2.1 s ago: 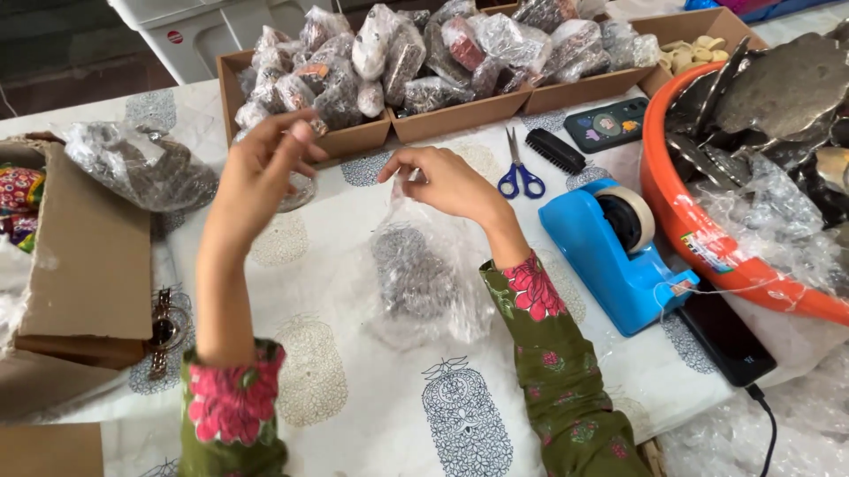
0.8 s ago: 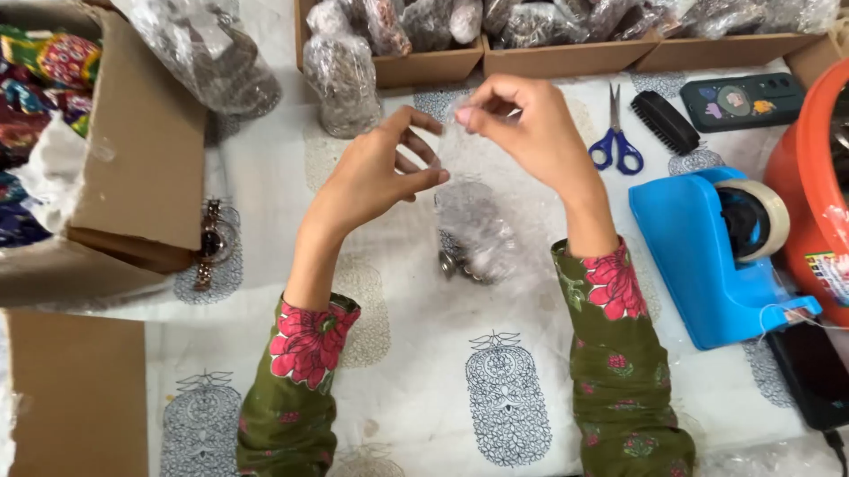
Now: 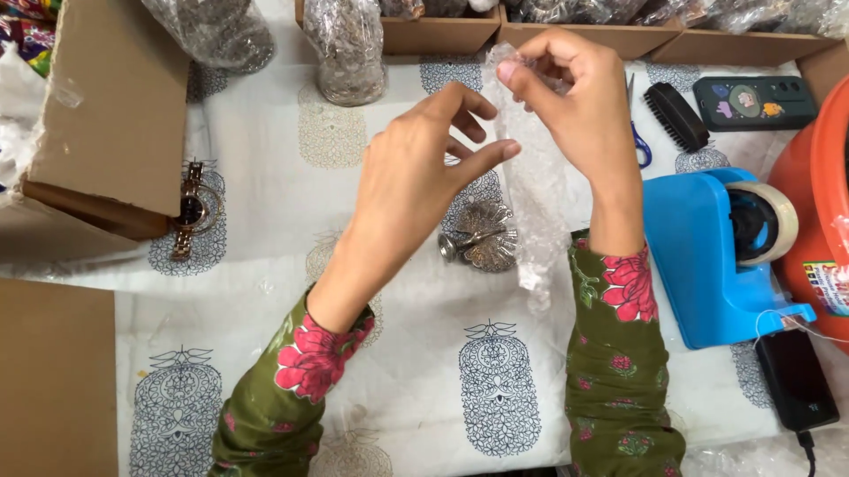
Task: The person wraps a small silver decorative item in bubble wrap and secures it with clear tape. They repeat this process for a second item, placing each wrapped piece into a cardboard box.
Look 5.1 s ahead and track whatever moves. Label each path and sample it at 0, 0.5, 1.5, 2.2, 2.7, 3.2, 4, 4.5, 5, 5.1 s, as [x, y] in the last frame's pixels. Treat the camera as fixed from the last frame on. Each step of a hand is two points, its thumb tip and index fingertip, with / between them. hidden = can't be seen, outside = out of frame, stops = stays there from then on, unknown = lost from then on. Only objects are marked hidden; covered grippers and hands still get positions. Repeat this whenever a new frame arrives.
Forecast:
clear bubble wrap sheet: [535, 186] [510, 192] [521, 182] [433, 231] [422, 215] [409, 203] [410, 220] [422, 251] [424, 244] [428, 239]
small silver ornament with fan-shaped dish: [482, 237] [482, 237] [482, 237] [482, 257] [486, 227] [470, 215] [533, 196] [546, 192] stops
left hand: [511, 144]/[481, 118] [468, 132]/[454, 103] [469, 225]/[456, 166] [352, 228]/[357, 213] [370, 251]/[367, 225] [467, 213]/[444, 171] [410, 227]/[393, 179] [437, 296]/[430, 210] [408, 223]/[400, 206] [415, 232]/[401, 200]
right hand: [504, 68]/[515, 71] [516, 68]/[523, 69] [574, 31]/[577, 46] [511, 230]/[491, 199] [508, 217]/[498, 196] [484, 221]/[480, 209] [549, 203]/[563, 161] [466, 287]/[462, 226] [464, 271]/[468, 240] [461, 277]/[464, 240]

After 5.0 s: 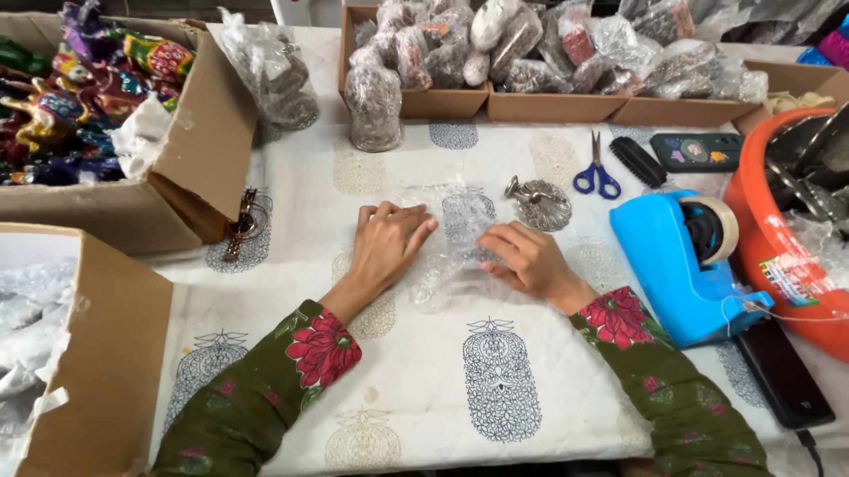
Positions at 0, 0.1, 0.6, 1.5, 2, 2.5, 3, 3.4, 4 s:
clear bubble wrap sheet: [447, 242] [450, 238] [445, 225] [451, 224] [448, 218] [458, 232] [456, 233] [440, 226] [444, 229]
left hand: [434, 223]/[426, 216] [440, 231]/[426, 211] [443, 246]/[421, 191] [437, 232]/[434, 209] [445, 255]/[436, 196] [441, 261]/[444, 234] [455, 270]/[457, 230] [451, 282]/[447, 235] [447, 283]/[450, 247]
right hand: [481, 262]/[483, 238] [479, 264]/[480, 238] [472, 276]/[481, 219] [481, 267]/[476, 244] [490, 271]/[479, 259] [486, 314]/[480, 290] [505, 281]/[506, 273] [449, 297]/[445, 231] [488, 299]/[484, 280]

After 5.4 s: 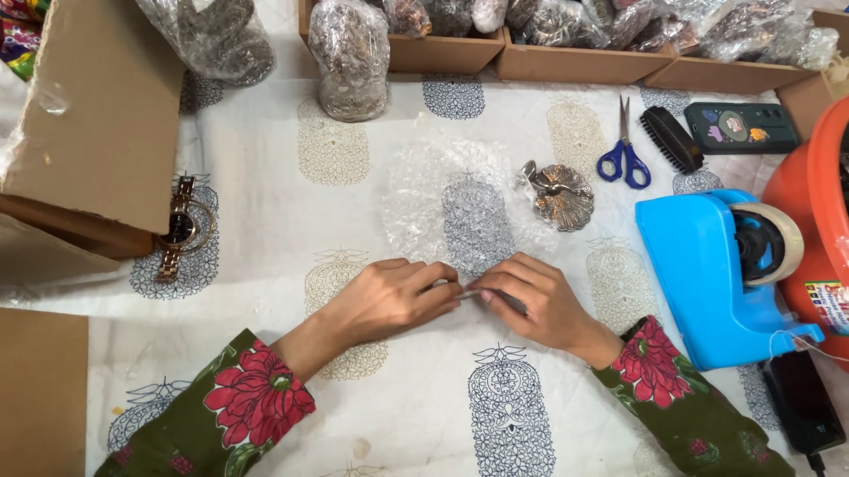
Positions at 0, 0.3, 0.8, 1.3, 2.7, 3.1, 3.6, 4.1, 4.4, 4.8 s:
clear bubble wrap sheet: [458, 212] [459, 217] [459, 215] [456, 216] [454, 235] [454, 235] [454, 235] [463, 226] [457, 215] [457, 215]
small silver ornament with fan-shaped dish: [560, 195] [560, 195] [560, 195] [560, 195] [495, 257] [486, 250] [468, 239] [476, 236] stops
left hand: [448, 304]/[452, 291] [436, 301]/[452, 291] [435, 300]/[453, 290] [452, 322]/[473, 293] [447, 288]/[461, 258] [435, 260]/[444, 235] [425, 251]/[424, 200] [458, 314]/[452, 256] [440, 270]/[432, 260] [438, 259]/[432, 246]
right hand: [484, 296]/[480, 288] [485, 297]/[478, 287] [486, 283]/[478, 278] [506, 278]/[496, 254] [484, 309]/[514, 225] [479, 296]/[500, 213] [490, 272]/[504, 208] [505, 265]/[508, 233] [496, 292]/[502, 250] [507, 252]/[510, 219]

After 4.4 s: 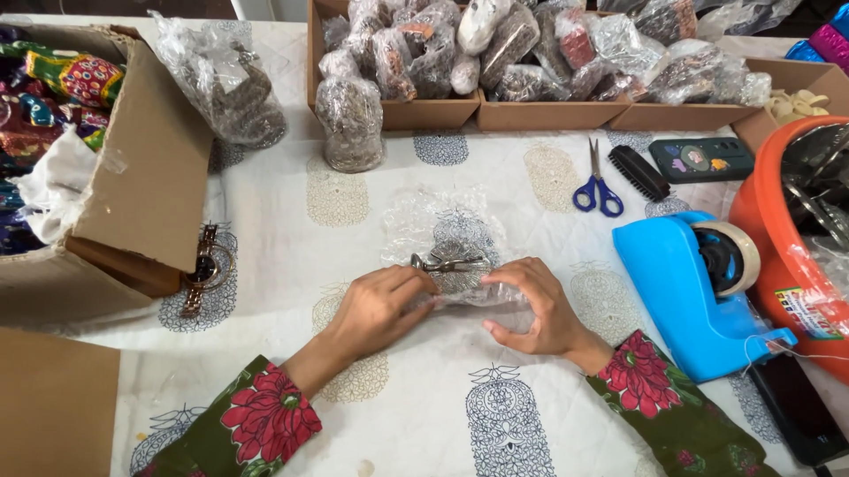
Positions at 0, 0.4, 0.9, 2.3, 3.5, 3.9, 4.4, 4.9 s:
left hand: [433, 303]/[425, 295] [431, 293]/[425, 281] [423, 288]/[428, 275] [493, 273]/[491, 267] [478, 300]/[476, 291] [474, 309]/[474, 299] [462, 318]/[462, 307] [492, 270]/[500, 203]
right hand: [486, 322]/[488, 282] [495, 285]/[495, 256] [497, 278]/[513, 264] [512, 272]/[521, 260] [503, 273]/[517, 261] [503, 275]/[516, 260] [507, 267]/[518, 257] [514, 267]/[524, 257]

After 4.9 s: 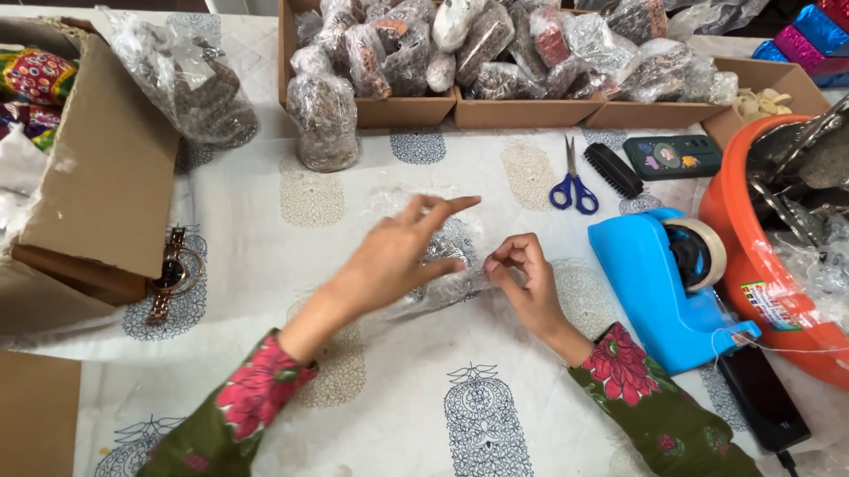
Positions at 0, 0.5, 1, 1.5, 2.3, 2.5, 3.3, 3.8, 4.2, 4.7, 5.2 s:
clear bubble wrap sheet: [431, 258] [428, 250] [423, 246] [424, 245] [437, 280] [433, 276] [432, 272] [436, 272] [445, 261] [440, 266] [425, 254]
left hand: [468, 270]/[476, 202] [464, 276]/[499, 231] [461, 278]/[494, 259] [438, 286]/[469, 276] [479, 282]/[488, 248] [474, 264]/[470, 235] [470, 290]/[472, 281] [478, 281]/[490, 233] [445, 272]/[470, 257] [787, 299]/[816, 297] [808, 287]/[845, 280]
right hand: [492, 265]/[502, 254] [495, 265]/[507, 253] [495, 265]/[505, 253] [486, 267]/[501, 245] [494, 279]/[500, 262] [495, 269]/[500, 266] [481, 285]/[486, 268] [500, 264]/[503, 262] [491, 281]/[483, 253] [564, 278]/[569, 254] [549, 283]/[557, 262]

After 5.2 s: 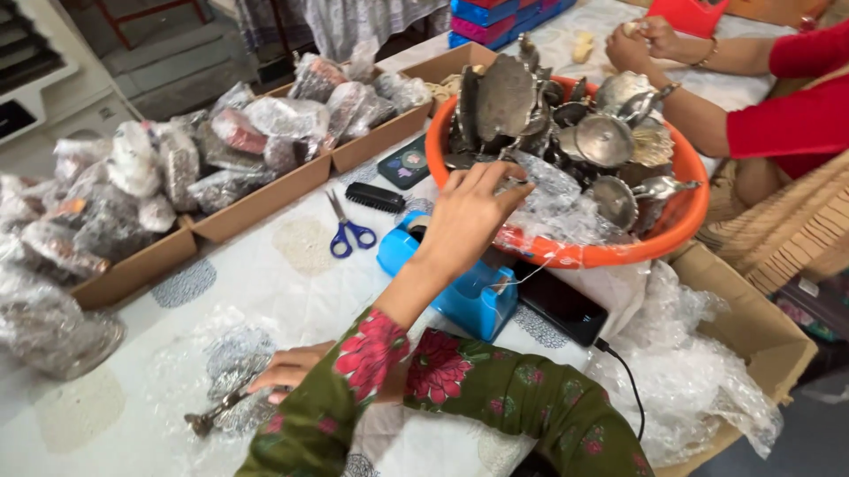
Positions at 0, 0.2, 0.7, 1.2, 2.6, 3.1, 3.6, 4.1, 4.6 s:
clear bubble wrap sheet: [232, 378] [222, 387] [234, 392] [225, 398] [244, 387] [232, 373] [243, 385] stops
small silver ornament with fan-shaped dish: [236, 407] [236, 407] [236, 407] [236, 407] [186, 412] [158, 437] stops
left hand: [508, 216]/[520, 198] [392, 308]/[401, 284] outside/[250, 463] [235, 462]/[219, 457] [216, 422]/[184, 378] [211, 433]/[210, 425] [192, 425]/[181, 414] [256, 441]/[239, 400] [253, 441]/[225, 391]
right hand: [364, 322]/[367, 298] [338, 361]/[341, 334] [288, 434]/[280, 401] [306, 464]/[263, 398] [301, 421]/[286, 413] [294, 374]/[293, 367] [295, 353]/[294, 336] [290, 357]/[286, 349] [281, 430]/[245, 373]

